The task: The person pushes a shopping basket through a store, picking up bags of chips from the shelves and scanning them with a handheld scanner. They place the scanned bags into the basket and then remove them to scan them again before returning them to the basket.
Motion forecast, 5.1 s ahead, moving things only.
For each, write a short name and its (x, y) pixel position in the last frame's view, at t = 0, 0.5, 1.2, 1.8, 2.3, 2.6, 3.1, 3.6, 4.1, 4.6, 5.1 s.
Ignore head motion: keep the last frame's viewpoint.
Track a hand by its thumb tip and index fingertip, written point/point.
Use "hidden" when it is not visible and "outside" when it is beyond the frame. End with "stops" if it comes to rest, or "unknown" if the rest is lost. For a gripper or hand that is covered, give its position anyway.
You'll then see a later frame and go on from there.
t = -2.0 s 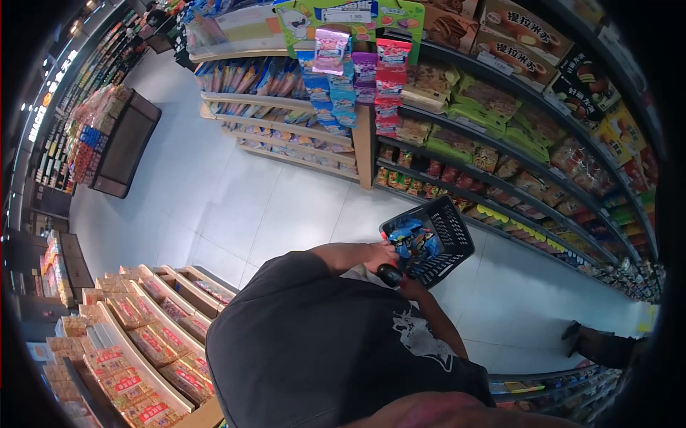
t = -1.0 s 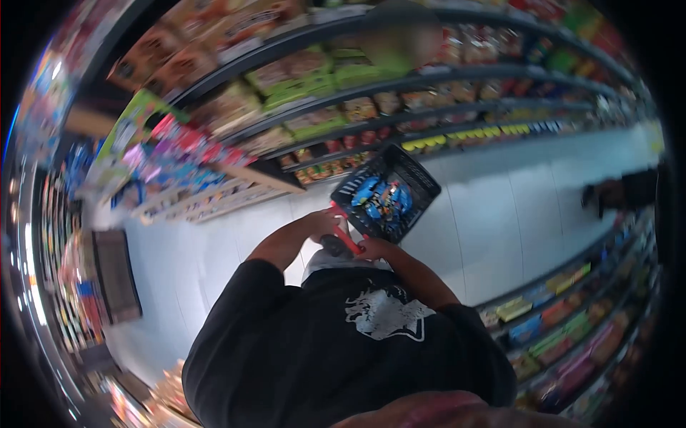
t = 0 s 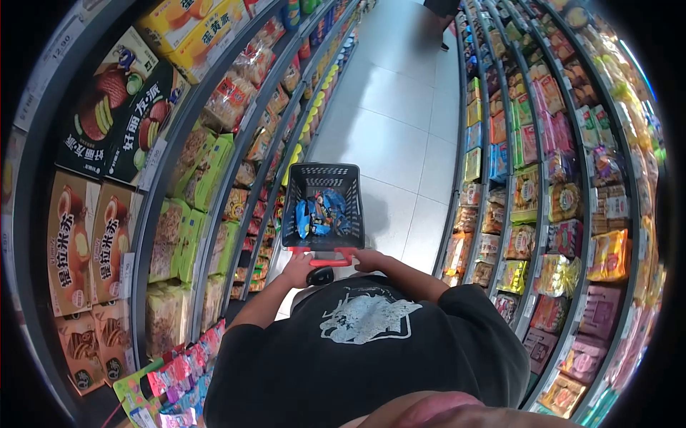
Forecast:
black shopping basket with red handle: (324, 210) (329, 196) (329, 192) (326, 182) (337, 165) (346, 154) (345, 125) (346, 105) (358, 91) (370, 74) (371, 60)
black handheld barcode scanner: (319, 276) (317, 257) (318, 250) (319, 242) (317, 227) (317, 212) (324, 176) (333, 147) (338, 125) (348, 105) (353, 87)
left hand: (315, 280)/(322, 266) (310, 262)/(315, 252) (310, 252)/(316, 246) (309, 243)/(313, 238) (307, 228)/(313, 224) (303, 216)/(314, 207) (314, 177)/(320, 173) (318, 148)/(323, 142) (328, 125)/(330, 121) (339, 103)/(343, 102) (346, 85)/(348, 86)
right hand: (356, 268)/(348, 254) (410, 280)/(407, 271) (381, 256)/(380, 254) (335, 236)/(335, 230) (331, 223)/(330, 222) (335, 208)/(333, 208) (338, 173)/(338, 174) (348, 145)/(348, 144) (354, 128)/(352, 130) (364, 105)/(364, 109) (369, 88)/(370, 92)

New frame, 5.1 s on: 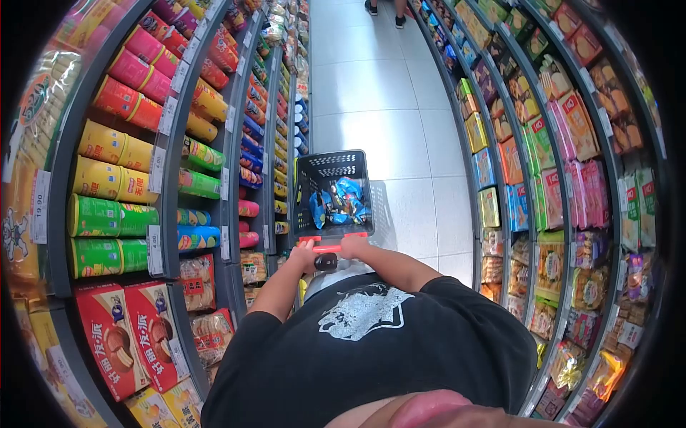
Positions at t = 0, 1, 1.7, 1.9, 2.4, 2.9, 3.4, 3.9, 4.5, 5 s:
black shopping basket with red handle: (332, 197) (322, 137) (328, 107) (327, 100) (318, 73) (315, 57) (321, 40) (319, 27) (313, 15) (317, 6)
black handheld barcode scanner: (326, 261) (323, 189) (325, 160) (325, 147) (321, 112) (321, 89) (321, 70) (319, 50) (316, 34) (317, 24)
left hand: (317, 268)/(319, 258) (309, 196)/(313, 187) (314, 168)/(320, 157) (307, 158)/(316, 146) (308, 118)/(312, 112) (309, 94)/(313, 90) (309, 72)/(310, 70) (309, 51)/(313, 52) (305, 36)/(309, 37) (308, 26)/(310, 26)
right hand: (344, 253)/(348, 249) (340, 180)/(343, 179) (345, 146)/(346, 148) (343, 137)/(344, 140) (337, 102)/(338, 105) (335, 79)/(338, 83) (335, 59)/(336, 64) (335, 44)/(336, 49) (330, 29)/(331, 34) (329, 19)/(332, 23)

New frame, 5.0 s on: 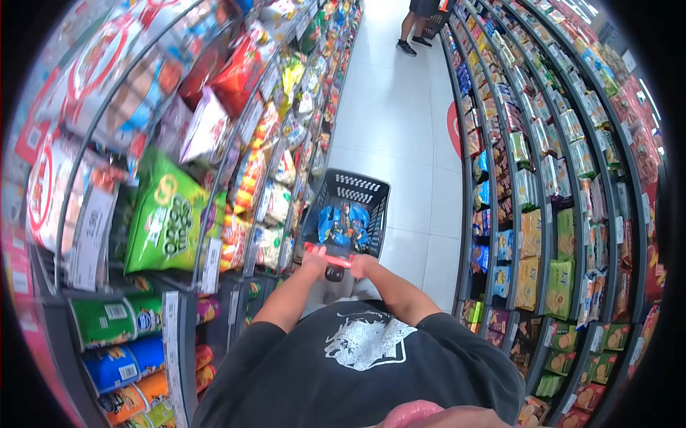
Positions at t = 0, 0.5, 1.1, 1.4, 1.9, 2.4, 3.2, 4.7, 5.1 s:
black shopping basket with red handle: (346, 214) (361, 182) (364, 150) (361, 136) (361, 122) (370, 98) (375, 65) (385, 25) (384, 17)
black handheld barcode scanner: (334, 273) (344, 240) (353, 200) (356, 183) (358, 161) (362, 133) (369, 94) (378, 38) (381, 28)
left hand: (320, 280)/(323, 265) (331, 245)/(334, 235) (341, 203)/(345, 197) (346, 185)/(349, 180) (346, 163)/(349, 157) (352, 133)/(353, 130) (360, 93)/(360, 92) (373, 35)/(372, 38) (377, 25)/(377, 28)
right hand: (356, 272)/(357, 271) (367, 234)/(367, 236) (371, 199)/(372, 199) (374, 181)/(370, 185) (373, 173)/(375, 176) (378, 133)/(377, 139) (386, 85)/(385, 91) (391, 36)/(391, 40) (393, 29)/(393, 33)

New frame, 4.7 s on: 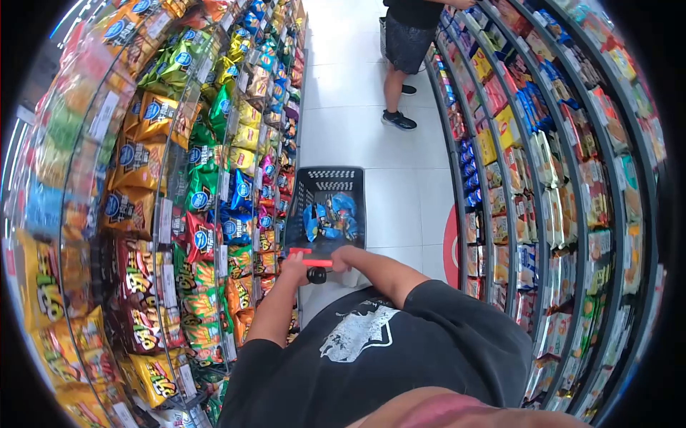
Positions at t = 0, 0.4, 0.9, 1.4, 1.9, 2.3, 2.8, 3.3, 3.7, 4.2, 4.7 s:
black shopping basket with red handle: (327, 212) (322, 166) (316, 125) (322, 87) (321, 67) (315, 54) (310, 44) (317, 26) (317, 17) (315, 9) outside
black handheld barcode scanner: (316, 275) (320, 226) (320, 173) (317, 127) (321, 100) (323, 85) (309, 65) (310, 41) (314, 31) (316, 19) (317, 8)
left hand: (305, 282)/(306, 271) (309, 233)/(311, 223) (308, 179)/(307, 173) (305, 129)/(304, 129) (310, 102)/(309, 103) (313, 87)/(316, 88) (300, 66)/(302, 68) (300, 41)/(302, 43) (306, 30)/(306, 32) (309, 18)/(309, 21) (310, 8)/(311, 10)
right hand: (340, 267)/(341, 268) (343, 218)/(345, 221) (341, 166)/(343, 170) (337, 121)/(339, 127) (338, 90)/(338, 96) (339, 74)/(338, 80) (327, 67)/(328, 72) (326, 40)/(328, 45) (329, 26)/(329, 31) (330, 19)/(331, 23) (330, 7)/(330, 11)

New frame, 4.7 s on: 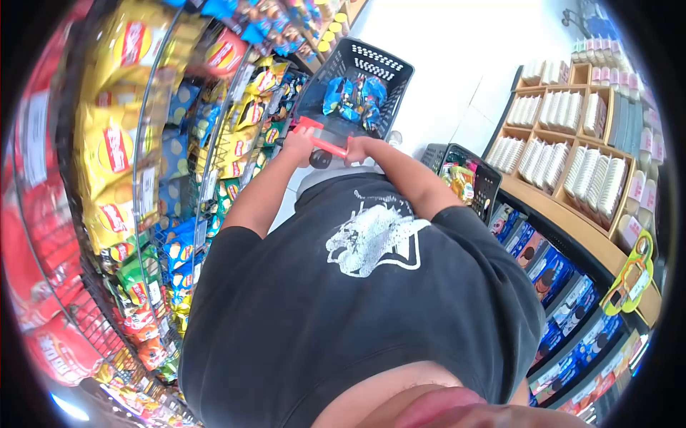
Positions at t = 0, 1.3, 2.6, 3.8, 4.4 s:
black shopping basket with red handle: (355, 94) (380, 23) (424, 16) (430, 20) (403, 49)
black handheld barcode scanner: (319, 158) (390, 85) (460, 53) (430, 127) (414, 124)
left hand: (302, 160)/(305, 151) (374, 92)/(375, 81) (472, 63)/(461, 60) (443, 128)/(437, 141) (425, 128)/(416, 135)
right hand: (348, 165)/(348, 162) (410, 84)/(416, 81) (492, 21)/(486, 18) outside outside

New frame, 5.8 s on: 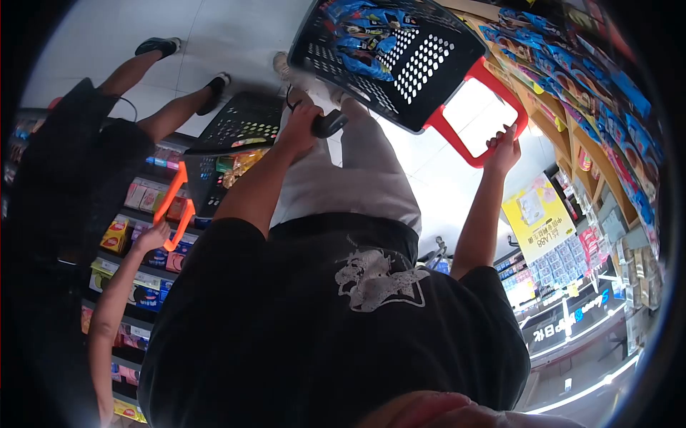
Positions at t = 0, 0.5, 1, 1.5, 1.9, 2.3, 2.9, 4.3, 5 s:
black shopping basket with red handle: (388, 59) (393, 56) (373, 61) (373, 61) (373, 61) (373, 61) (373, 61) (373, 61) (394, 64)
black handheld barcode scanner: (329, 124) (343, 117) (313, 130) (296, 137) (292, 123) (253, 129) (246, 238) (462, 290) (323, 328)
blue Lay's chip bag: hidden hidden (359, 56) (368, 49) (385, 33) (475, 75) (518, 296) (534, 258) (479, 223)
left hand: (316, 127)/(321, 114) (329, 120)/(334, 105) (301, 131)/(304, 117) (285, 140)/(289, 124) (280, 128)/(283, 113) (249, 145)/(246, 126) (349, 259)/(327, 254) (465, 272)/(487, 255) (383, 273)/(358, 272)
right hand: (514, 126)/(502, 126) (507, 130)/(521, 136) (354, 67)/(365, 49) (367, 54)/(378, 49) (408, 49)/(421, 42) (491, 103)/(499, 88) (559, 293)/(584, 283) (508, 294)/(537, 255) (408, 134)/(402, 133)

